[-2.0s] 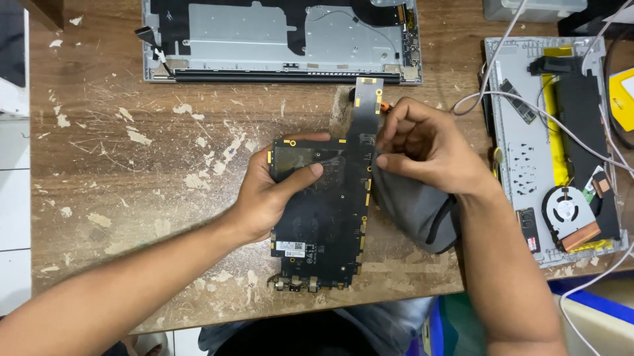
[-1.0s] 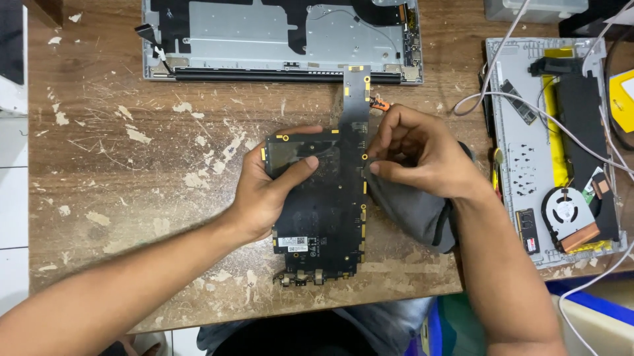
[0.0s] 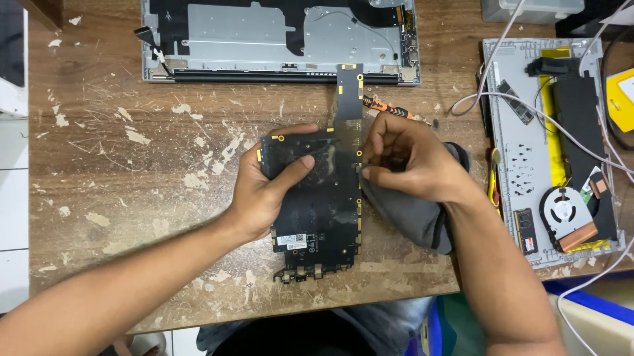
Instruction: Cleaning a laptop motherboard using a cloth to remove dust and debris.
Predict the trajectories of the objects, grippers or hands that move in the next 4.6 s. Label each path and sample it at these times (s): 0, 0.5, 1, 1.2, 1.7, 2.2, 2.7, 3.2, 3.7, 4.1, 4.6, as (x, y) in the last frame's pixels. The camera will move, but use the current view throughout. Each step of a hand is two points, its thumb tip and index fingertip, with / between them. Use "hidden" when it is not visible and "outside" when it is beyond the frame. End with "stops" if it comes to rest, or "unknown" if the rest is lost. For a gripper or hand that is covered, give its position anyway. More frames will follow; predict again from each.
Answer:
black laptop motherboard: (316, 196) (317, 196) (312, 193) (310, 189) (303, 178) (304, 174) (301, 180) (311, 187) (311, 194) (303, 194) (299, 190)
grey cloth with black trim: (413, 204) (412, 205) (412, 210) (413, 212) (413, 219) (426, 230) (423, 236) (411, 207) (416, 197) (396, 162) (407, 144)
left hand: (312, 157)/(313, 131) (316, 158)/(318, 131) (307, 151)/(306, 120) (305, 149)/(302, 117) (289, 134)/(282, 104) (289, 135)/(279, 105) (270, 131)/(286, 107) (251, 127)/(298, 125) (264, 118)/(278, 102) (256, 110)/(301, 157) (249, 101)/(313, 148)
right hand: (365, 175)/(380, 155) (365, 156)/(382, 143) (361, 189)/(363, 166) (359, 190)/(365, 164) (356, 201)/(365, 178) (369, 223)/(381, 202) (381, 237)/(383, 213) (368, 151)/(377, 143) (370, 137)/(370, 129) (310, 137)/(312, 132) (321, 126)/(328, 113)

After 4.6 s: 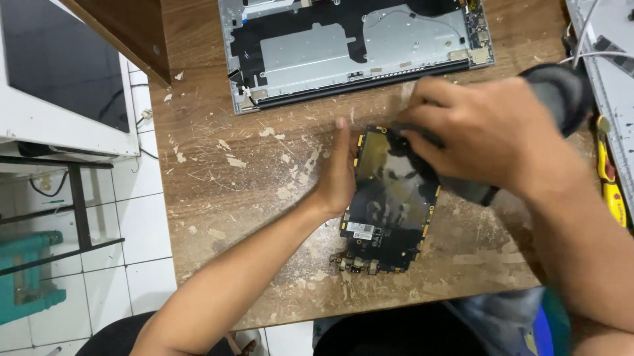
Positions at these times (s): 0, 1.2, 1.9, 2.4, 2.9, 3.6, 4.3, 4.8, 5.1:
black laptop motherboard: (390, 194) (394, 195) (395, 193) (396, 191) (396, 191) (395, 185) (389, 177) stops
grey cloth with black trim: (500, 133) (470, 153) (475, 150) (471, 158) (475, 157) (476, 154) (472, 152) (460, 158) (454, 160)
left hand: (337, 121)/(397, 152) (332, 119)/(406, 145) (330, 118)/(407, 134) (333, 116)/(412, 135) (333, 116)/(401, 144) (329, 118)/(385, 136) (325, 113)/(383, 124) (325, 111)/(387, 112) (326, 107)/(393, 115)
right hand: (404, 130)/(406, 116) (369, 160)/(367, 157) (381, 178)/(376, 167) (365, 178)/(367, 174) (374, 175)/(373, 167) (377, 172)/(375, 152) (380, 185)/(381, 180) (371, 198)/(377, 197) (367, 182)/(370, 191)

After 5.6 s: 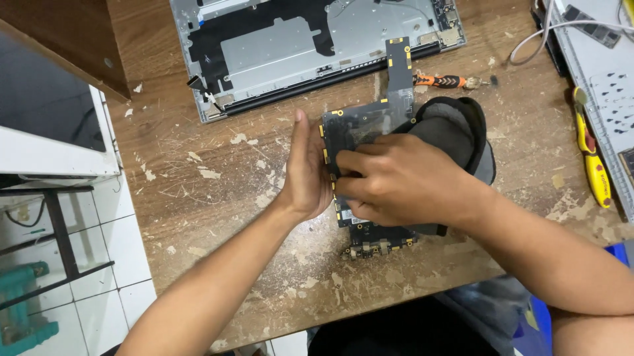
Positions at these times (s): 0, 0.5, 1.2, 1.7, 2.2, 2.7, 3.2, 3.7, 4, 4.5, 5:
black laptop motherboard: (372, 174) (371, 176) (369, 169) (357, 162) (355, 164) (361, 168) (362, 168) (364, 168) stops
grey cloth with black trim: (442, 148) (441, 148) (450, 150) (446, 149) (456, 152) (499, 150) (506, 150) stops
left hand: (296, 115)/(365, 115) (297, 114)/(361, 120) (293, 113)/(361, 115) (319, 113)/(331, 106) (335, 132)/(333, 101) (340, 136)/(337, 108) (343, 137)/(340, 109) (343, 134)/(341, 108) (343, 137)/(342, 110) (347, 136)/(344, 113) (351, 135)/(344, 109)
right hand: (353, 193)/(360, 192) (354, 208)/(357, 200) (352, 191)/(363, 182) (352, 194)/(360, 187) (355, 193)/(354, 189) (395, 184)/(392, 169) (407, 197)/(395, 181) (400, 189)/(395, 174) (399, 199)/(392, 185) stops

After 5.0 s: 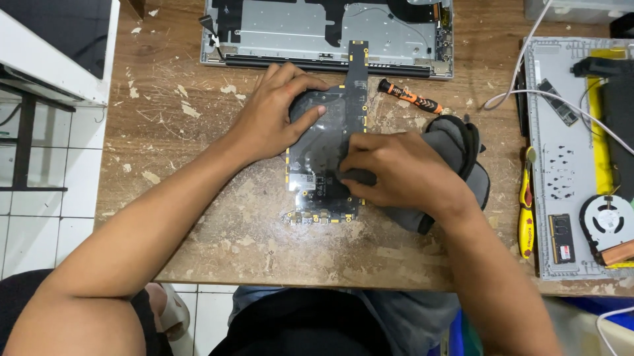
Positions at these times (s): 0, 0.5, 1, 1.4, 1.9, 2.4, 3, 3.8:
grey cloth with black trim: (446, 168) (448, 170) (448, 168) (443, 166) (442, 171) (427, 179) (435, 180) (401, 175)
left hand: (323, 111)/(325, 87) (319, 112)/(322, 91) (323, 116)/(325, 90) (326, 132)/(334, 106) (330, 134)/(335, 99) stops
right hand: (348, 181)/(347, 170) (355, 179)/(351, 164) (354, 179)/(348, 166) (355, 194)/(345, 185) (361, 210)/(353, 201) (340, 219)/(338, 210) (351, 219)/(346, 208) (310, 202)/(305, 196)

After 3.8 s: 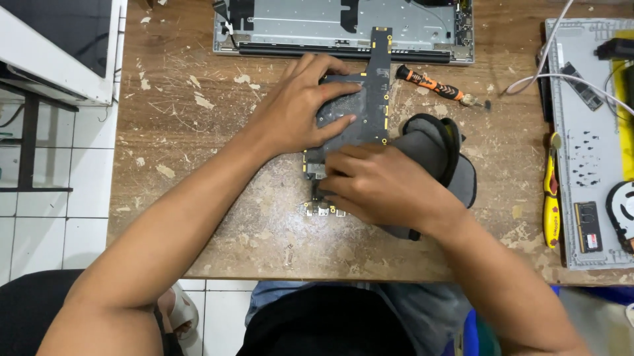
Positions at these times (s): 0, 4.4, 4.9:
grey cloth with black trim: (428, 163) (443, 155) (442, 148)
right hand: (332, 194)/(327, 188) (348, 164)/(350, 160) (342, 175)/(344, 164)

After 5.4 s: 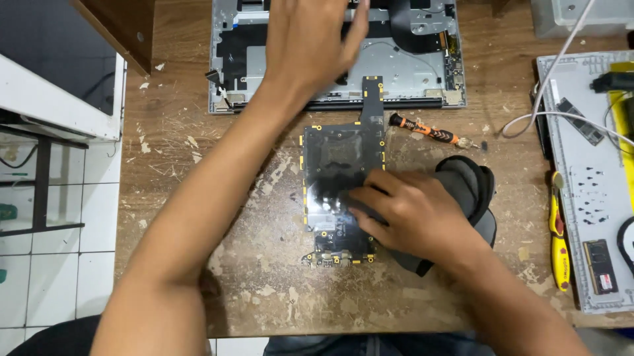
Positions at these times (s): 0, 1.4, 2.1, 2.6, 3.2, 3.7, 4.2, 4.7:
black laptop motherboard: (343, 188) (325, 203) (324, 208) (327, 214) (332, 223) stops
grey cloth with black trim: (454, 206) (452, 215) (464, 182) (466, 183) (464, 186) (461, 191) (444, 199) (476, 188)
left hand: outside/(352, 1) (312, 190)/(314, 161) (325, 179)/(324, 184) (327, 185)/(322, 189) (338, 194)/(329, 205) (336, 194)/(344, 196) (324, 194)/(322, 205) (322, 187)/(325, 191)
right hand: (355, 210)/(357, 196) (379, 179)/(373, 167) (377, 169)/(377, 164) (380, 179)/(383, 174) (360, 197)/(364, 187) (362, 189)/(364, 183) (344, 205)/(342, 193) (387, 164)/(392, 167)

